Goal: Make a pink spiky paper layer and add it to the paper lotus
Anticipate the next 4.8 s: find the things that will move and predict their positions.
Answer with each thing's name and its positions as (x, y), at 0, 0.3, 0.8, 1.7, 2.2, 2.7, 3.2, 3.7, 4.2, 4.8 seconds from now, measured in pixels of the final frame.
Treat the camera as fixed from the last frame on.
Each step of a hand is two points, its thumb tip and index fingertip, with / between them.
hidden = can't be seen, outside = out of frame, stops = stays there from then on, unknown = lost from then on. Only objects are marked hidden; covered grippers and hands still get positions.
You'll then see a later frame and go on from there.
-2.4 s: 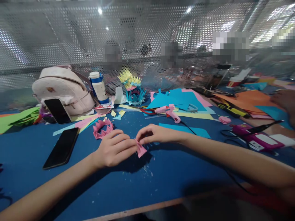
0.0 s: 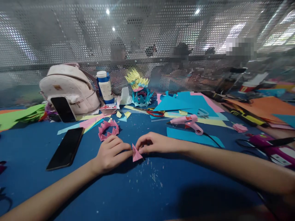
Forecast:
small folded pink paper triangle: (136, 154) (137, 153) (138, 153) (143, 152) (144, 146) (135, 140) (136, 141) (135, 144) (135, 148) (136, 147)
pink spiky paper ring: (109, 130) (109, 130) (110, 130) (131, 146) (132, 144) (134, 144) (132, 143) stops
left hand: (129, 152)/(133, 152) (130, 153)/(134, 151) (106, 139)/(105, 136) (127, 160)/(132, 143) (128, 152)/(127, 151) (131, 153)/(128, 153) (131, 148)/(128, 153) (130, 146)/(127, 152) (130, 145)/(127, 152) (131, 146)/(127, 148)
right hand: (138, 155)/(136, 155) (136, 154)/(136, 153) (139, 151)/(139, 152) (144, 151)/(142, 152) (144, 144)/(144, 146) (140, 135)/(137, 137) (139, 139)/(136, 140) (140, 142)/(138, 143) (137, 146)/(139, 148) (138, 144)/(135, 147)

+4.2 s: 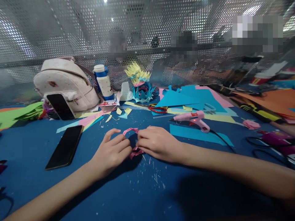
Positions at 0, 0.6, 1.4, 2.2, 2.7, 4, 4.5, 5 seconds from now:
pink spiky paper ring: (133, 142) (133, 140) (131, 139) (131, 137) (132, 140) (138, 147) (141, 146) (142, 148)
left hand: (130, 146)/(127, 153) (131, 146)/(127, 148) (131, 145)/(126, 146) (130, 143)/(126, 145) (131, 153)/(125, 127) (132, 158)/(134, 159) (133, 157)/(134, 160) (134, 164)/(137, 160)
right hand: (138, 147)/(140, 148) (139, 143)/(136, 146) (140, 142)/(136, 145) (138, 148)/(136, 146) (142, 142)/(141, 145) (142, 140)/(144, 143) (142, 138)/(141, 145) (143, 142)/(148, 147)

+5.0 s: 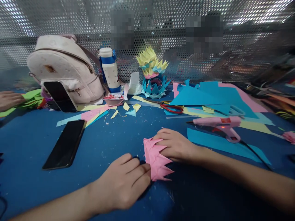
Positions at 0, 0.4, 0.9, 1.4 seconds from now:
left hand: (147, 180)/(151, 175) (147, 178)/(149, 176) (149, 178)/(149, 177) (148, 171)/(151, 175)
right hand: (160, 155)/(163, 158) (161, 155)/(160, 157) (161, 156)/(163, 161) (166, 151)/(169, 162)

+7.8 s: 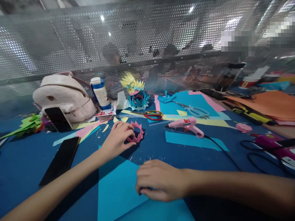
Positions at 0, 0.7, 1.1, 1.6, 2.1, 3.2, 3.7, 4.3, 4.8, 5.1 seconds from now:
pink spiky paper ring: (135, 132) (139, 138) (135, 143) (135, 140) (133, 136) (138, 146) (140, 144) (137, 147) (140, 146) (138, 145)
large cut blue paper sheet: (131, 193) (129, 178) stops
left hand: (137, 143)/(135, 140) (136, 144)/(137, 146) (139, 147)/(138, 139) (139, 142)/(136, 142) (135, 140)/(131, 142) (141, 160)/(139, 144) (137, 149)/(140, 150) (136, 153)/(140, 145) (135, 152)/(139, 156) (136, 151)/(140, 153)
right hand: (143, 191)/(141, 196) (143, 144)/(146, 144) (141, 149)/(145, 148) (142, 148)/(144, 147) (144, 142)/(144, 144) (139, 153)/(142, 155) (140, 153)/(140, 147) (139, 154)/(144, 157) (140, 160)/(138, 148) (141, 151)/(143, 152)

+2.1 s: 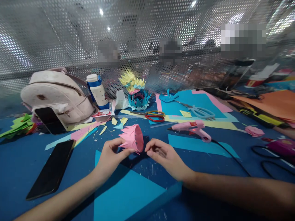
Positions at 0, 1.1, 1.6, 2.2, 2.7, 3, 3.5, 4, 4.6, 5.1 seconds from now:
pink spiky paper ring: (133, 139) (138, 150) (139, 147) (136, 151) (139, 151) (137, 149) (135, 147) (130, 143) (131, 154) (128, 136)
left hand: (135, 148)/(131, 150) (142, 173)/(140, 153) (138, 158)/(141, 160) (137, 164)/(142, 154) (136, 162)/(140, 167) (136, 159)/(141, 161) (127, 149)/(133, 141) (126, 138)/(130, 136) (124, 137)/(122, 149) (126, 138)/(126, 132)
right hand: (146, 151)/(146, 151) (140, 163)/(144, 165) (141, 164)/(141, 155) (140, 165)/(146, 167) (141, 174)/(139, 157) (143, 162)/(145, 162) (142, 158)/(144, 160) (143, 158)/(139, 155) (145, 153)/(140, 143) (147, 147)/(143, 138)

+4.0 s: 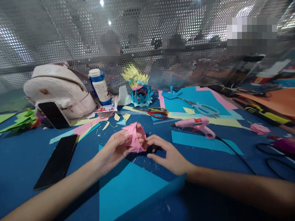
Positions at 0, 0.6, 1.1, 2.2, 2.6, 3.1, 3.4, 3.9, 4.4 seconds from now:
pink spiky paper ring: (135, 138) (136, 149) (133, 132) (140, 61) (139, 61) (135, 60) (131, 54) (132, 64) (133, 63)
left hand: (132, 133)/(136, 131) (130, 132)/(128, 144) (132, 133)/(131, 127) (137, 55)/(141, 51) (132, 52)/(140, 53) (132, 59)/(133, 59) (126, 52)/(126, 53) (133, 76)/(129, 68) (133, 73)/(129, 66)
right hand: (148, 154)/(144, 150) (151, 148)/(145, 138) (152, 142)/(147, 134) (154, 152)/(145, 150) (154, 153)/(146, 154) (154, 153)/(146, 156) (155, 153)/(147, 157) (154, 153)/(147, 158) (154, 153)/(148, 159)

